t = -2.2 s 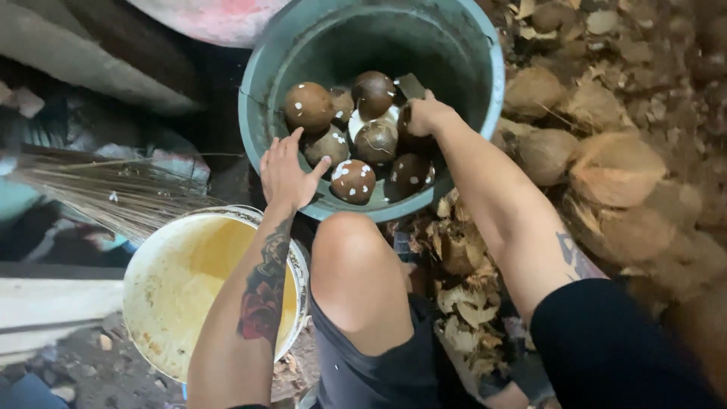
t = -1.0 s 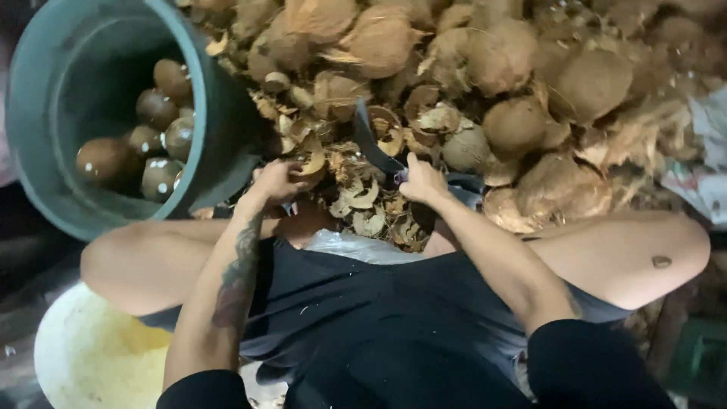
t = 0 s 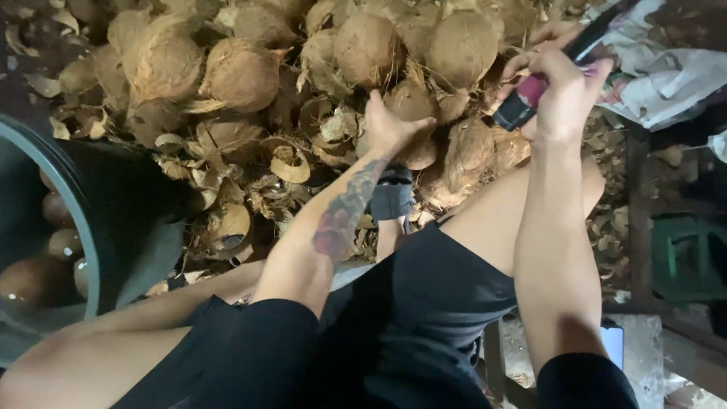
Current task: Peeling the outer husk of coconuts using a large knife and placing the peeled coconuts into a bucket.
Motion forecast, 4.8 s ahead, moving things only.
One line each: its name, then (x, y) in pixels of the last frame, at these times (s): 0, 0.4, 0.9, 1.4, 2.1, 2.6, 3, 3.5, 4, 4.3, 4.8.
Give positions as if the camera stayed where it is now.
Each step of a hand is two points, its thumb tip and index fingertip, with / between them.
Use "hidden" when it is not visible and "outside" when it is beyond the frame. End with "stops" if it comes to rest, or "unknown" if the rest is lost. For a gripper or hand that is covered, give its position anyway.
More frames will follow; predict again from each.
large curved knife: (579, 48) (472, 63) (342, 169) (259, 168) (293, 138) (574, 6) (571, 4) (265, 192) (226, 231) (256, 227) (254, 227)
brown coconut: (410, 114) (316, 135) (225, 208) (242, 207) (291, 214) (206, 203) (183, 209) (225, 203) (232, 196) stops
left hand: (431, 121)/(382, 93) (254, 127)/(299, 117) (170, 207)/(198, 198) (198, 217)/(203, 190) (289, 260)/(277, 190) (148, 212)/(183, 187) (115, 218)/(151, 193) (163, 207)/(187, 193) (178, 205)/(192, 190) (167, 209)/(189, 192) (164, 205)/(193, 189)
right hand: (538, 61)/(550, 57) (434, 103)/(440, 98) (274, 241)/(273, 230) (256, 220)/(253, 188) (272, 191)/(287, 179) (567, 10)/outside (545, 4)/outside (255, 267)/(266, 263) (255, 295)/(262, 301) (284, 264)/(295, 255) (281, 272)/(287, 270)

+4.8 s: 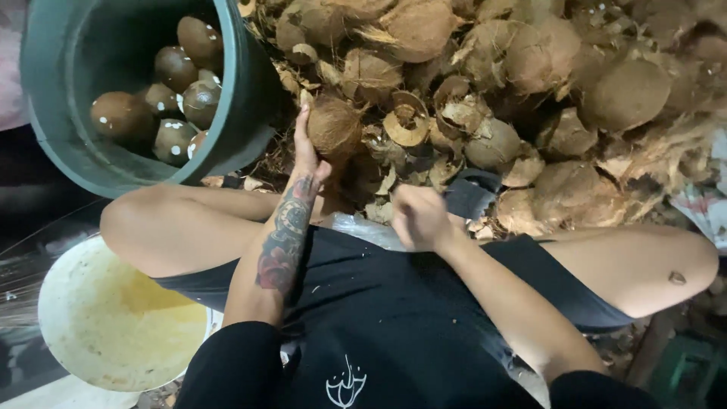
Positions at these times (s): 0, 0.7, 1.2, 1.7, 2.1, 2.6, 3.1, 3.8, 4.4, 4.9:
large curved knife: (372, 165) (372, 163) (378, 157) (363, 154) (455, 156) (431, 133) (421, 156) (479, 154) (549, 225) (515, 155)
left hand: (300, 104)/(321, 102) (323, 109)/(327, 104) (316, 108)/(327, 102) (314, 107)/(328, 106) (309, 102)/(329, 102) (300, 100)/(325, 99) (290, 91)/(323, 88) (303, 96)/(328, 95) (308, 104)/(330, 102) (304, 103)/(323, 103)
right hand: (392, 217)/(399, 218) (392, 215)/(396, 217) (386, 205)/(393, 205) (392, 208)/(390, 205) (403, 214)/(444, 154) (409, 205)/(414, 205) (414, 200)/(415, 201) (405, 202)/(420, 214) (416, 212)/(419, 225) (413, 207)/(422, 219)

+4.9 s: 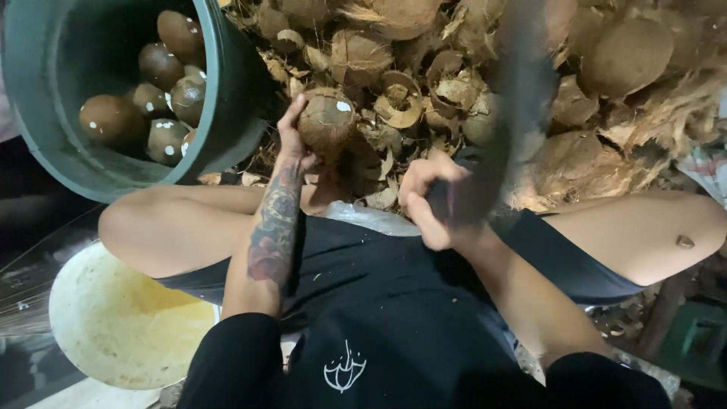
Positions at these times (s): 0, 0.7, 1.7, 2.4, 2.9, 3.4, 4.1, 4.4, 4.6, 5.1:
large curved knife: (505, 131) hidden (511, 134) (492, 193) (480, 231) (361, 150) (461, 271) (391, 145) (540, 258) (452, 168)
right hand: (406, 193)/(416, 205) (391, 197)/(395, 194) (415, 200)/(429, 210) (400, 185)/(408, 206) (414, 203)/(410, 206) (378, 220)/(382, 221) (385, 219)/(406, 210) (408, 210)/(421, 207) (412, 215)/(419, 229) (391, 228)/(401, 236)

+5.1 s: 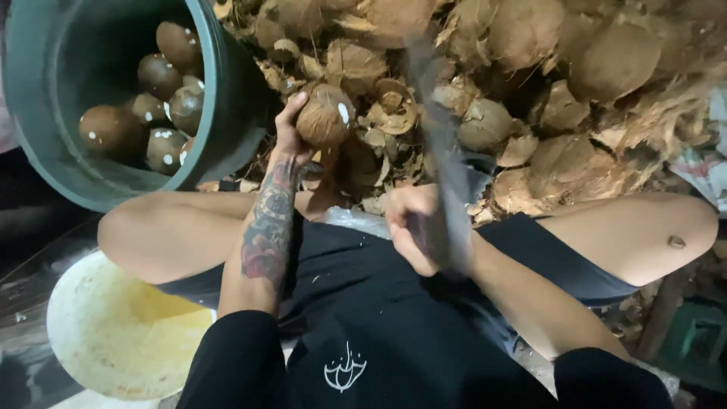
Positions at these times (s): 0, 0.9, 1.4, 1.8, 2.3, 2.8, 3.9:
large curved knife: (445, 165) (384, 151) (397, 157) (378, 172) (387, 170) (507, 188) (467, 129)
right hand: (386, 224)/(397, 232) (393, 201)/(400, 200) (397, 194)/(399, 195) (392, 204)/(391, 183) (399, 175)/(394, 197) (402, 190)/(408, 203) (411, 186)/(420, 196)

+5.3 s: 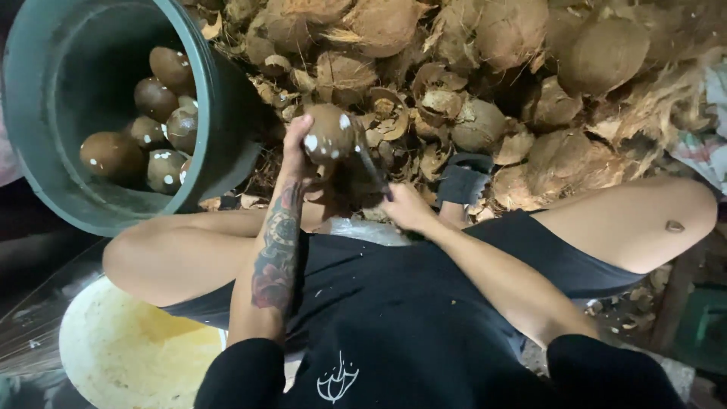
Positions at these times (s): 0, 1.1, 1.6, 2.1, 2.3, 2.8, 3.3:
large curved knife: (370, 165) (361, 163) (350, 152) (368, 155) (375, 157) (393, 183) (347, 153)
brown coconut: (328, 133) (316, 130) (312, 133) (322, 137) (325, 134) (326, 137) (315, 132)
left hand: (305, 116)/(311, 115) (297, 120)/(297, 106) (284, 115)/(310, 113) (298, 109)/(319, 117) (295, 117)/(315, 112) (292, 116)/(319, 116) (286, 107)/(309, 112)
right hand: (382, 209)/(386, 214) (376, 208)/(378, 206) (388, 203)/(392, 201) (390, 199)/(396, 203) (388, 210)/(396, 214) (388, 203)/(400, 224) (384, 207)/(378, 188)

